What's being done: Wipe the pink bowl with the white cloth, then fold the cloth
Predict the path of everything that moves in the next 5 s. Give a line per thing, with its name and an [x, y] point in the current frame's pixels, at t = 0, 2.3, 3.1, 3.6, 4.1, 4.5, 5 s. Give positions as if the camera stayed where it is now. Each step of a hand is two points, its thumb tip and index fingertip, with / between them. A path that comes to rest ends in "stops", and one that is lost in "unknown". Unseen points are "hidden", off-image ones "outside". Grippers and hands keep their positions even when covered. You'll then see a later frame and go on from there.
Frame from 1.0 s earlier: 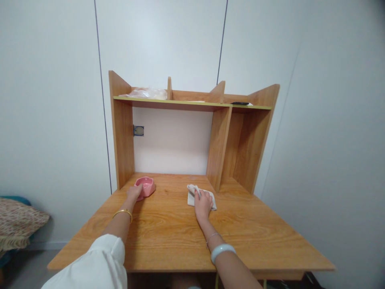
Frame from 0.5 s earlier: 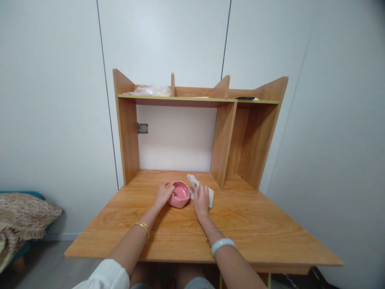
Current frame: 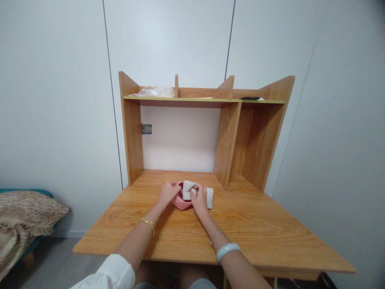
pink bowl: [182, 197] [184, 190] [184, 191] [184, 195] [183, 191] [185, 192] [184, 194]
left hand: [179, 188]/[180, 190] [188, 201]/[174, 187] [188, 203]/[174, 186] [180, 196]/[173, 182] [185, 201]/[173, 183] [186, 201]/[173, 185] [182, 202]/[176, 181]
right hand: [192, 191]/[192, 189] [195, 195]/[201, 186] [195, 195]/[200, 186] [193, 196]/[198, 186] [194, 195]/[202, 186] stops

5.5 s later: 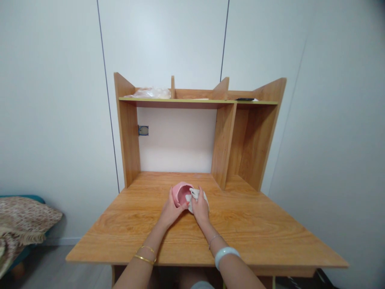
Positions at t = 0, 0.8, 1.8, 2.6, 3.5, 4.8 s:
right hand: [194, 198]/[199, 186] [191, 197]/[198, 188] [191, 196]/[198, 188] [195, 198]/[200, 188] [196, 199]/[201, 188] [175, 200]/[179, 190]

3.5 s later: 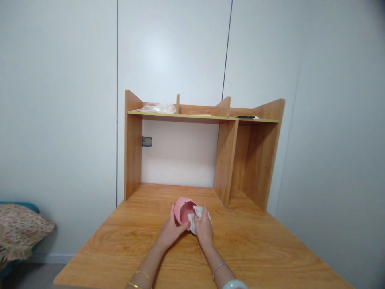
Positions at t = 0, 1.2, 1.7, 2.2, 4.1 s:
pink bowl: [185, 211] hidden [181, 198] hidden [217, 204]
white cloth: [198, 218] [192, 222] [190, 226] [190, 226] [232, 229]
right hand: [198, 216]/[203, 204] [176, 217]/[180, 205] unknown

